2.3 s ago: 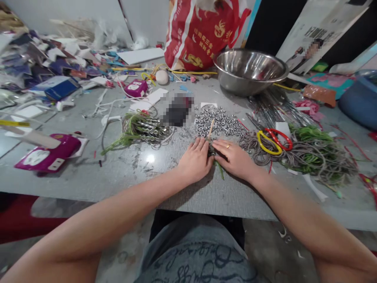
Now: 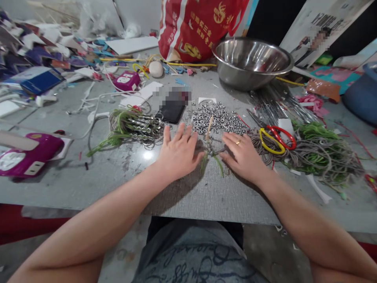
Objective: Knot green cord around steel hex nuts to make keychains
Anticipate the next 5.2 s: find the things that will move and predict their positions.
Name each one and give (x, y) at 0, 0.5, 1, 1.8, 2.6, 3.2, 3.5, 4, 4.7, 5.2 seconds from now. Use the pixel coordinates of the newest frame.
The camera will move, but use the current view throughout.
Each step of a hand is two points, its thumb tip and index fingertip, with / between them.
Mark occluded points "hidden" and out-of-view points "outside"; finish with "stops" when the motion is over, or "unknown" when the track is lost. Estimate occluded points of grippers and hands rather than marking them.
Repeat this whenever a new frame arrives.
left hand: (203, 153)/(197, 136) (200, 153)/(202, 155) (197, 160)/(201, 157) (203, 162)/(202, 155) (196, 162)/(194, 166) (201, 161)/(198, 159) (202, 158)/(198, 154) (197, 157)/(196, 161) (197, 158)/(195, 161) (201, 157)/(195, 157)
right hand: (219, 152)/(220, 139) (215, 152)/(212, 154) (216, 154)/(212, 155) (216, 155)/(212, 154) (218, 153)/(217, 156) (207, 161)/(212, 159) (209, 159)/(211, 158) (211, 159)/(212, 163) (212, 167)/(214, 172) (210, 169)/(210, 164)

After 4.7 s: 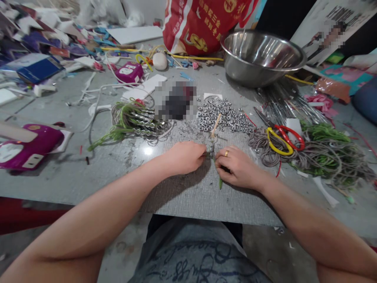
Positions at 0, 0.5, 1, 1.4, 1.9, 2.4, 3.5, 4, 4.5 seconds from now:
steel hex nut: hidden hidden hidden (221, 118) (229, 126) hidden hidden hidden hidden
left hand: (202, 156)/(199, 159) (206, 156)/(199, 154) (192, 145)/(199, 144) (192, 141)/(202, 141) (199, 145)/(204, 147) (203, 155)/(203, 160) (187, 142)/(186, 146) (211, 143)/(209, 147) (214, 146)/(212, 149)
right hand: (217, 166)/(218, 171) (215, 168)/(215, 162) (226, 149)/(227, 153) (224, 122)/(219, 120) (228, 128)/(226, 130) (212, 163)/(215, 163) (212, 162)/(214, 161) (212, 162)/(216, 160) (213, 157)/(216, 162)

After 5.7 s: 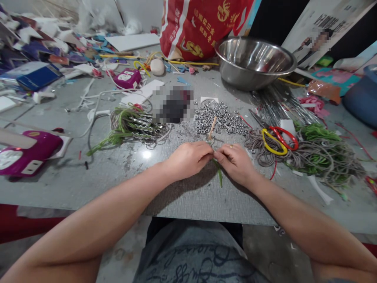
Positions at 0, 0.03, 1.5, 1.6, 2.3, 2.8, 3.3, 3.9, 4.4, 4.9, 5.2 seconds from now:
steel hex nut: hidden hidden (216, 151) (215, 150) (214, 154) (210, 156) (209, 156) hidden hidden hidden hidden
left hand: (210, 154)/(209, 159) (210, 154)/(209, 159) (210, 154)/(210, 158) (211, 155)/(211, 158) (209, 153)/(210, 157) (198, 158)/(199, 162) (201, 160)/(202, 163) (203, 160)/(203, 162) (200, 167)/(203, 161) (207, 163)/(209, 160) (208, 162)/(208, 162)
right hand: (213, 153)/(217, 162) (213, 153)/(217, 162) (220, 146)/(219, 161) (216, 147)/(220, 162) (214, 153)/(215, 160) (212, 162)/(214, 163) (211, 162)/(211, 163) (212, 161)/(212, 163) (215, 163)/(216, 166) (216, 162)/(217, 165) (218, 161)/(219, 165)

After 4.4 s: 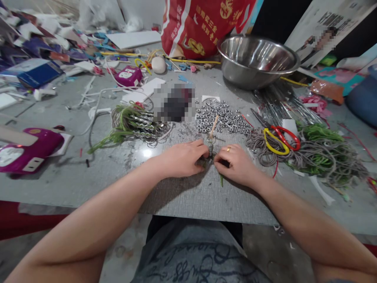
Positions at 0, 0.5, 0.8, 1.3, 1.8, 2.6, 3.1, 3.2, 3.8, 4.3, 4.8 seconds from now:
green and grey cord keychain: (211, 155) (213, 157) (215, 158) (216, 157) (217, 159) (218, 156) (218, 156) (218, 156) (217, 156) stops
left hand: (201, 166)/(204, 160) (208, 162)/(210, 159) (209, 162)/(209, 161) (209, 162)/(208, 161) (210, 163)/(208, 161) (214, 159)/(211, 157) (214, 156)/(212, 158) (212, 155)/(212, 159) (213, 155)/(212, 161) (217, 152)/(210, 161) (210, 159)/(210, 163)
right hand: (216, 162)/(217, 165) (217, 162)/(218, 165) (219, 161)/(220, 164) (230, 159)/(231, 163) (236, 159)/(231, 157) (233, 140)/(235, 141) (224, 149)/(226, 150) (223, 149)/(226, 149) (219, 157)/(213, 154) (218, 157)/(214, 160) (217, 161)/(216, 164)

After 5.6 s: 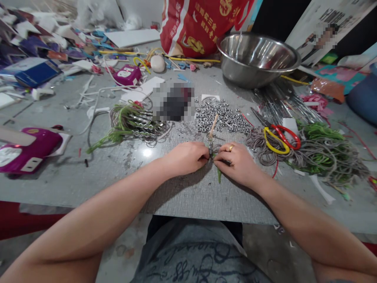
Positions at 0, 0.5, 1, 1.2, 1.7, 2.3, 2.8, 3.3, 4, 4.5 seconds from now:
left hand: (203, 159)/(205, 161) (203, 159)/(205, 162) (205, 158)/(205, 162) (204, 158)/(205, 162) (203, 159)/(205, 162) (201, 158)/(205, 161) (204, 157)/(206, 160) (217, 153)/(204, 163) stops
right hand: (215, 161)/(214, 164) (213, 161)/(213, 163) (212, 161)/(212, 163) (212, 161)/(212, 163) (211, 163)/(212, 159) (214, 160)/(215, 162) (213, 159)/(215, 162) (217, 156)/(216, 159) (216, 155)/(211, 153) (217, 154)/(209, 153)

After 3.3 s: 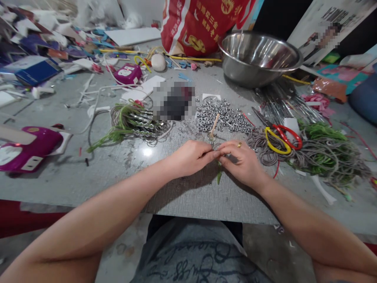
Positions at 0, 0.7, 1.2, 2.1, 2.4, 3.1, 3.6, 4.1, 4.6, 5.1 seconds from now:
left hand: (218, 153)/(205, 163) (217, 150)/(209, 160) (217, 150)/(210, 160) (208, 155)/(209, 159) (203, 157)/(207, 160) (206, 157)/(208, 160) (206, 158)/(206, 162) (205, 158)/(207, 163) (201, 157)/(204, 162) (207, 160)/(207, 163)
right hand: (218, 156)/(217, 159) (217, 155)/(212, 153) (218, 154)/(210, 153) (217, 159)/(216, 162) (217, 160)/(217, 165) (216, 159)/(217, 165) (214, 159)/(215, 164) (212, 163)/(213, 158) stops

